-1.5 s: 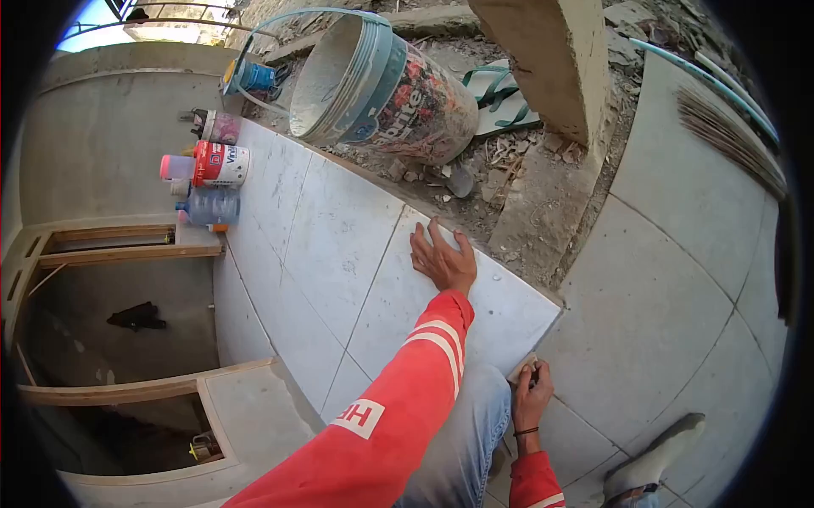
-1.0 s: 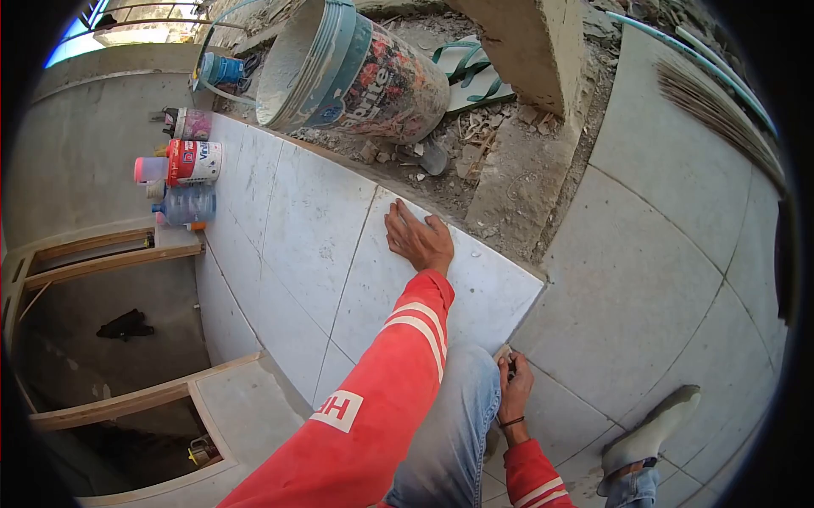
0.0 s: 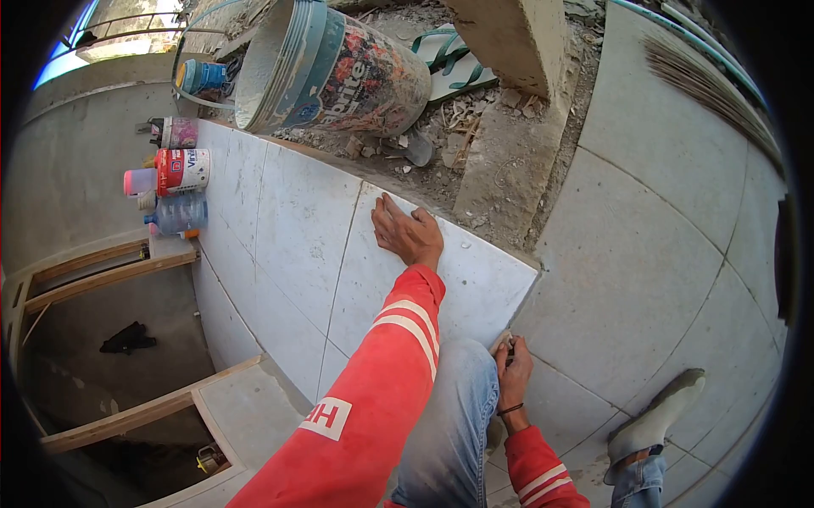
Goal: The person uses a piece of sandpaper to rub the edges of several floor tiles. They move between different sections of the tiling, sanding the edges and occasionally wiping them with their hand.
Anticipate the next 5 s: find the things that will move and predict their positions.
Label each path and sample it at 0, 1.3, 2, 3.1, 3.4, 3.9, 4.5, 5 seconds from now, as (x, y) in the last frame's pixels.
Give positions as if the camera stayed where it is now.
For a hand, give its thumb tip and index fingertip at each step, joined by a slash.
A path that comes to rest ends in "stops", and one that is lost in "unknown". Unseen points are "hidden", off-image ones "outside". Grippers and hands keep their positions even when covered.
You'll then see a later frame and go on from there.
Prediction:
small beige sanding pad: (504, 342) (543, 299) (502, 348) (548, 298) (499, 358) (496, 359) (524, 333) (527, 333)
right hand: (509, 340)/(512, 339) (542, 304)/(541, 307) (510, 344)/(513, 341) (549, 306)/(551, 306) (509, 352)/(513, 350) (502, 360)/(505, 357) (527, 337)/(530, 335) (531, 335)/(534, 335)

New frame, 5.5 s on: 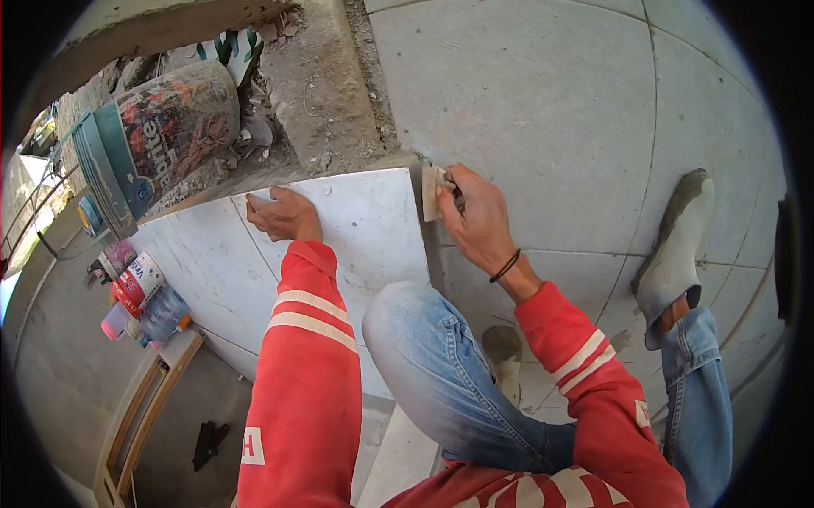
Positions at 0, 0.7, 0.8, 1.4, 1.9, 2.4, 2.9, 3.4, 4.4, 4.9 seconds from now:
small beige sanding pad: (435, 193) (434, 242) (440, 262) (441, 224) (434, 239) (438, 251) (438, 255) (438, 261) (445, 292) (458, 343)
left hand: (272, 193)/(251, 198) (272, 191)/(249, 197) (271, 191)/(250, 198) (273, 192)/(250, 198) (272, 193)/(250, 198) (272, 192)/(250, 198) (272, 192)/(250, 198) (272, 192)/(250, 197) (273, 193)/(250, 199) (284, 181)/(250, 194)
right hand: (447, 214)/(453, 214) (439, 232)/(446, 231) (445, 249)/(451, 248) (447, 224)/(453, 220) (442, 233)/(445, 229) (444, 242)/(448, 240) (447, 245)/(449, 241) (444, 253)/(449, 249) (452, 281)/(457, 277) (248, 213)/(264, 195)

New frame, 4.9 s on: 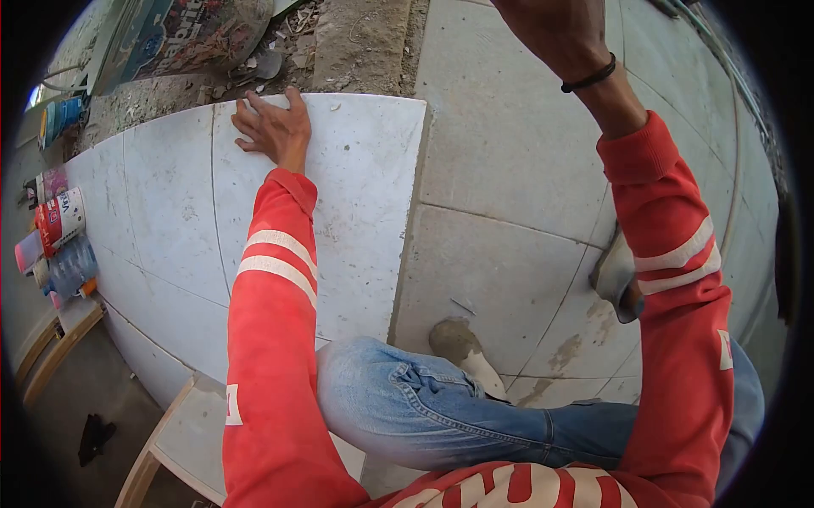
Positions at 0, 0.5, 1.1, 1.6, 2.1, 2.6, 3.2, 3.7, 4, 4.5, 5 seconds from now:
small beige sanding pad: (508, 212) (749, 115) (523, 226) (377, 345) (424, 261) (403, 237) (399, 256) (402, 242) (397, 299) (401, 289) (400, 290)
left hand: (291, 91)/(246, 95) (332, 161)/(284, 142) (398, 299)/(358, 272) (442, 439)/(454, 397) (410, 429)/(421, 406) (320, 469)/(297, 444) (326, 467)/(312, 448) stops

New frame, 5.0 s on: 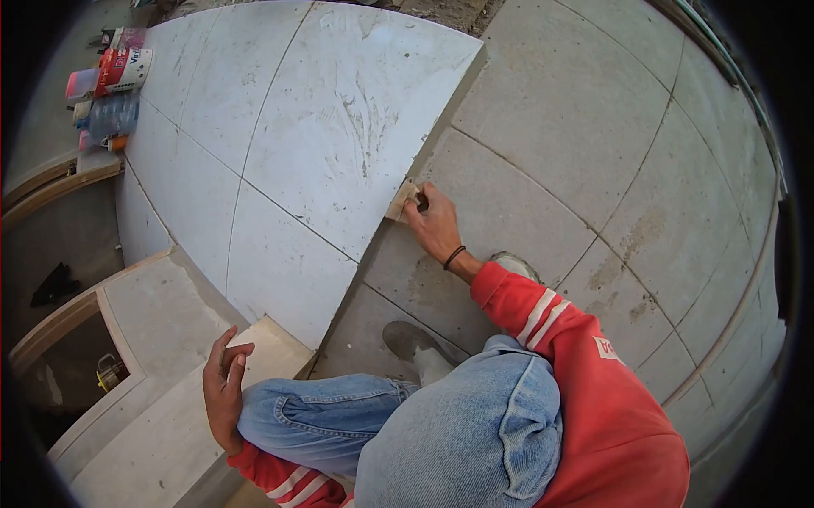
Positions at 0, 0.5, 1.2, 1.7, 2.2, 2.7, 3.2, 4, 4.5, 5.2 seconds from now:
small beige sanding pad: (404, 202) (418, 172) (446, 133) (408, 184) (380, 189) (395, 155) (491, 54) (463, 97) (421, 177) (452, 130)
left hand: (243, 351)/(235, 328) (242, 353)/(236, 330) (245, 349)/(238, 326) (246, 347)/(238, 321) (245, 350)/(238, 325) (246, 359)/(239, 333) (244, 369)/(245, 349) (238, 367)/(235, 345) (240, 365)/(234, 342) (236, 375)/(234, 353)
right hand: (412, 197)/(419, 196) (432, 157)/(436, 157) (454, 132)/(455, 135) (419, 174)/(425, 174) (392, 179)/(397, 175) (409, 158)/(413, 154) (498, 59)/(494, 60) (476, 88)/(474, 87) (435, 165)/(439, 168) (454, 135)/(453, 144)

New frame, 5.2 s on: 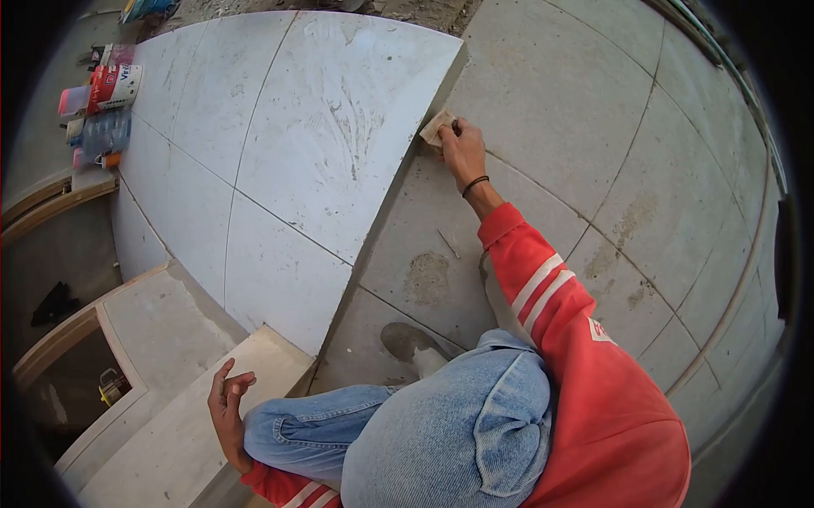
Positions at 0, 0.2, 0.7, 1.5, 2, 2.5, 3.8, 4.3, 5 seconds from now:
small beige sanding pad: (438, 128) (405, 173) (398, 179) (437, 129) (422, 155) (381, 248) (359, 403) (337, 375) (323, 355)
right hand: (439, 133)/(439, 142) (410, 172)/(415, 174) (404, 178)/(409, 177) (439, 133)/(445, 140) (426, 158)/(430, 163) (385, 253)/(383, 254) (361, 398)/(367, 400) (374, 370)/(380, 361) (423, 351)/(420, 351)

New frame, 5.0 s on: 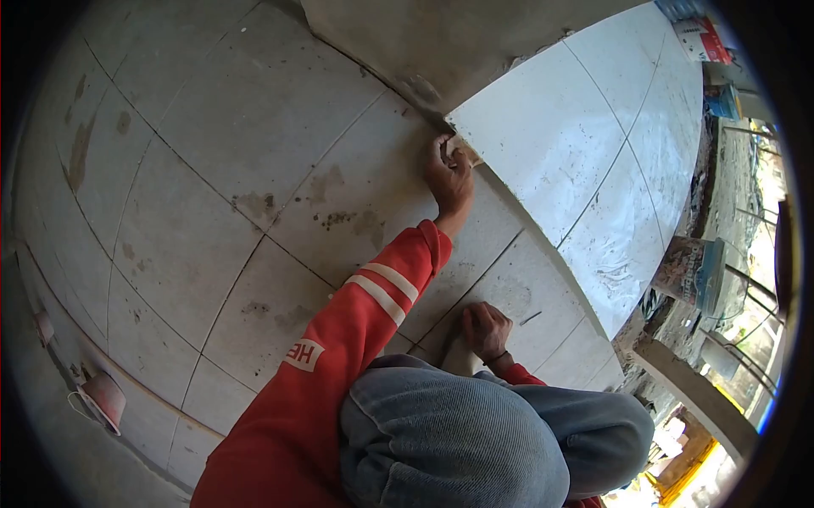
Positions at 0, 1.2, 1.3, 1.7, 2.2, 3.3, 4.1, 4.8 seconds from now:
small beige sanding pad: (463, 151) (488, 193) (450, 155) (493, 192) (496, 189) (488, 182) (428, 129) (445, 130)
left hand: (457, 147)/(451, 136) (476, 183)/(469, 172) (447, 156)/(438, 147) (480, 180)/(475, 168) (481, 181)/(476, 169) (473, 173)/(468, 162) (428, 134)/(419, 125) (443, 135)/(434, 125)

